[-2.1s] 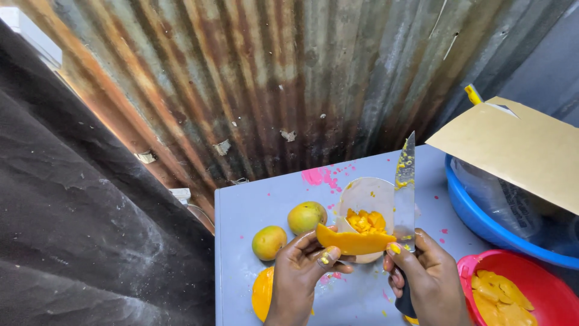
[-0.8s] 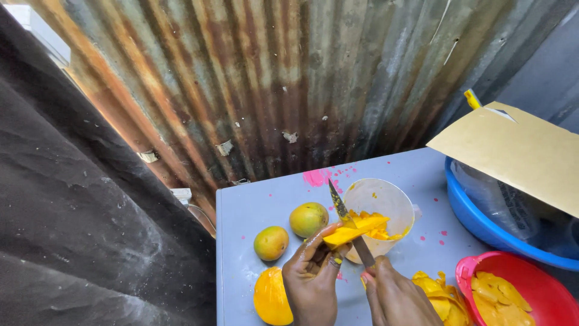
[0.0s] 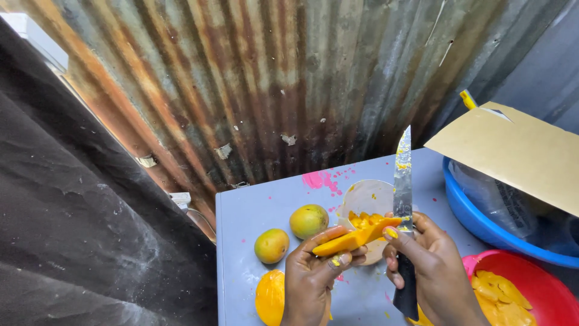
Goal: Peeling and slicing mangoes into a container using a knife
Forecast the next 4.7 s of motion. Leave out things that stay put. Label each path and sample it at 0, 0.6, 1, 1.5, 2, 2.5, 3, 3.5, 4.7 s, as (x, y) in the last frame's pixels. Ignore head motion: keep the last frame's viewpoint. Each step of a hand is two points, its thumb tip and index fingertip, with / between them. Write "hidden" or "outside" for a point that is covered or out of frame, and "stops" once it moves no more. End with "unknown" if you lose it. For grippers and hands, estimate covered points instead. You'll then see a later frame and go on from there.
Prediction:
black-handled kitchen knife: (404, 220) (410, 233) (423, 258) (477, 286) (437, 294) (415, 292) (394, 285) (392, 287) (388, 287)
large mango slice: (353, 239) (341, 244) (363, 265) (392, 281) (369, 280) (375, 278) (367, 280) stops
small mango piece: hidden (382, 236) (399, 262) (454, 288) (418, 307) hidden hidden hidden hidden
left hand: (349, 256)/(343, 230) (348, 255)/(358, 243) (370, 275)/(384, 276) (396, 295)/(413, 290) (376, 288)/(376, 271) (368, 279)/(378, 265) (362, 270)/(371, 258) (359, 264)/(366, 258) (352, 256)/(364, 255)
right hand: (387, 232)/(387, 224) (398, 238)/(393, 233) (412, 259)/(407, 252) (464, 288)/(458, 271) (432, 316)/(435, 301) outside/(415, 318) (404, 325)/(404, 304) (403, 324)/(403, 301) (395, 321)/(391, 294)

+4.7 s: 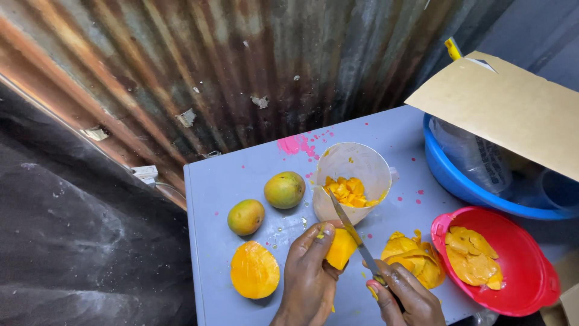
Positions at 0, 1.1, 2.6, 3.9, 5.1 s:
black-handled kitchen knife: (365, 253) (362, 240) (373, 240) (363, 236) (341, 232)
large mango slice: (340, 248) (347, 252) (337, 234) (335, 245) (323, 251)
left hand: (328, 226)/(341, 224) (338, 229)/(350, 228) (336, 241)/(335, 223) (329, 266)/(343, 229) (305, 214)/(323, 221)
right hand: (371, 285)/(368, 259) (369, 279)/(363, 266) (378, 266)/(368, 270) (353, 253)/(360, 270) (336, 257)/(329, 260)

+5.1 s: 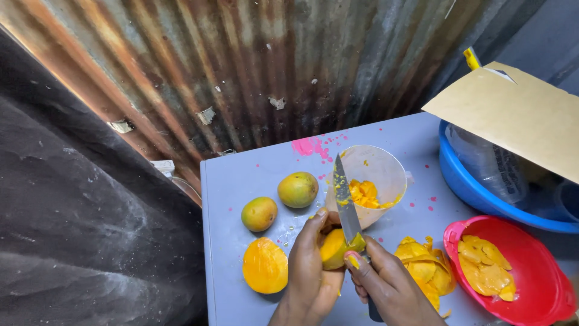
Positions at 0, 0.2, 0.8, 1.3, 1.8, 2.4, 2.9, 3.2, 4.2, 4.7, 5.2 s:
black-handled kitchen knife: (353, 232) (353, 231) (334, 241) (398, 240) (413, 250) (365, 251) (365, 249) (359, 249) (350, 244) (344, 253) (339, 251)
large mango slice: (336, 249) (334, 246) (342, 233) (324, 246) (331, 254) (343, 270) (343, 269) (343, 267) (346, 257) (342, 266) (338, 261)
strip of mango peel: hidden hidden hidden hidden hidden hidden hidden hidden (365, 250) (358, 263) (355, 258)
left hand: (318, 212)/(336, 220) (311, 206)/(331, 225) (313, 205)/(331, 220) (318, 218)/(323, 226) (323, 226)/(330, 235) (328, 217)/(351, 252) (327, 214)/(350, 254) (324, 210)/(349, 247) (325, 215)/(347, 224) (326, 216)/(340, 241) (310, 218)/(331, 240)
right hand: (348, 256)/(340, 259) (344, 258)/(341, 232) (341, 262)/(348, 267) (414, 249)/(407, 264) (410, 273)/(418, 268) (358, 270)/(364, 280) (356, 269)/(357, 272) (354, 269)/(354, 277) (356, 265)/(358, 282) (343, 275)/(333, 265) (344, 268)/(354, 291)

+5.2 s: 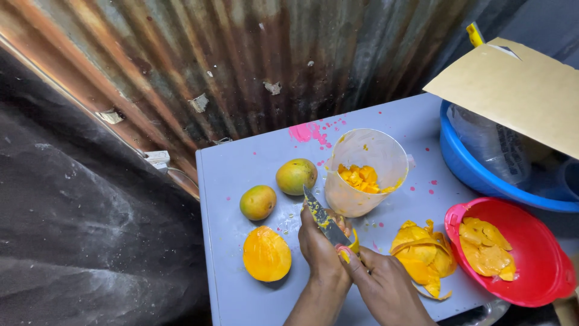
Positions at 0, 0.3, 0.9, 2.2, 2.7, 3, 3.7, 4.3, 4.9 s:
black-handled kitchen knife: (337, 236) (346, 246) (348, 237) (332, 234) (325, 231) (318, 234) (322, 244) (342, 235) (345, 237)
large mango slice: (338, 247) (335, 245) (330, 244) (317, 247) (314, 251) (314, 258) (320, 254) (329, 245) (331, 247)
strip of mango peel: (354, 243) hidden hidden (335, 288) stops
left hand: (308, 204)/(329, 226) (309, 206)/(325, 228) (329, 244)/(331, 227) (308, 244)/(325, 228) (309, 240)/(322, 220) (308, 244)/(318, 226) (316, 249)/(316, 230) (328, 246)/(324, 227) (337, 252)/(337, 232)
right hand: (343, 253)/(354, 276) (347, 247)/(359, 287) (349, 240)/(362, 278) (325, 254)/(325, 257) (325, 249)/(328, 264) (323, 250)/(333, 269) (326, 257)/(322, 276) (347, 250)/(344, 273) (344, 268)/(338, 272)

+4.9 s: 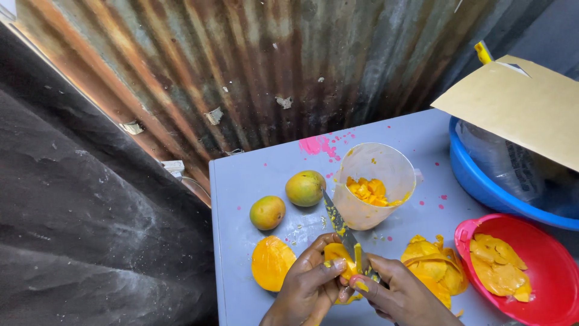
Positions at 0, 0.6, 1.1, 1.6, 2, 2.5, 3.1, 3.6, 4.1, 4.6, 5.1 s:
black-handled kitchen knife: (353, 248) (358, 255) (371, 251) (386, 271) (432, 289) (419, 283) (430, 286) (424, 267) (409, 269) (407, 262) (411, 262)
large mango slice: (339, 259) (335, 247) (366, 185) stops
small mango piece: hidden hidden hidden hidden hidden (412, 291) (416, 294) (377, 260) (384, 259) stops
left hand: (344, 263)/(345, 243) (340, 244)/(339, 231) (356, 174)/(347, 143) (411, 229)/(403, 206) (415, 301)/(410, 272) (409, 299)/(402, 285) (419, 299)/(416, 279) (376, 261)/(375, 240) (372, 257)/(371, 253) (375, 257)/(371, 256) (383, 261)/(380, 255)
right hand: (351, 279)/(345, 284) (361, 274)/(361, 291) (381, 265)/(379, 295) (392, 291)/(391, 275) (432, 315)/(441, 288) (422, 308)/(428, 288) (415, 302)/(422, 291) (418, 284)/(415, 278) (395, 284)/(396, 266) (397, 277)/(404, 285) (406, 274)/(397, 267)

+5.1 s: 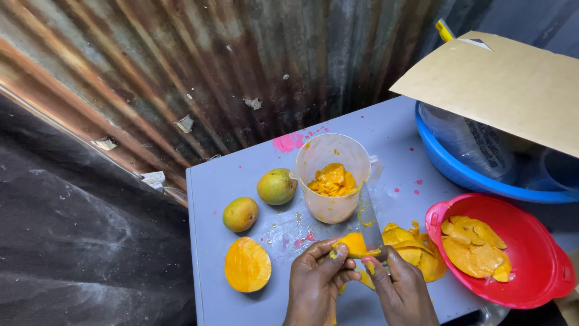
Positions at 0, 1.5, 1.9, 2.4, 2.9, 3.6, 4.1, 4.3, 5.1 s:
black-handled kitchen knife: (375, 247) (371, 244) (362, 243) (358, 244) (356, 246) (353, 247) (354, 249) (358, 255) (371, 241)
left hand: (345, 249)/(345, 243) (349, 260)/(362, 233) (348, 270)/(358, 238) (348, 269)/(362, 239) (352, 265)/(365, 233) (354, 261)/(345, 227) (356, 264)/(342, 226) (354, 260)/(344, 226) (334, 262)/(349, 235)
right hand: (369, 260)/(363, 254) (374, 245)/(371, 284) (360, 266)/(355, 289) (362, 266)/(355, 295) (361, 266)/(353, 289) (360, 255)/(365, 303) (360, 251)/(368, 308) (363, 249)/(362, 306) (364, 252)/(360, 264)

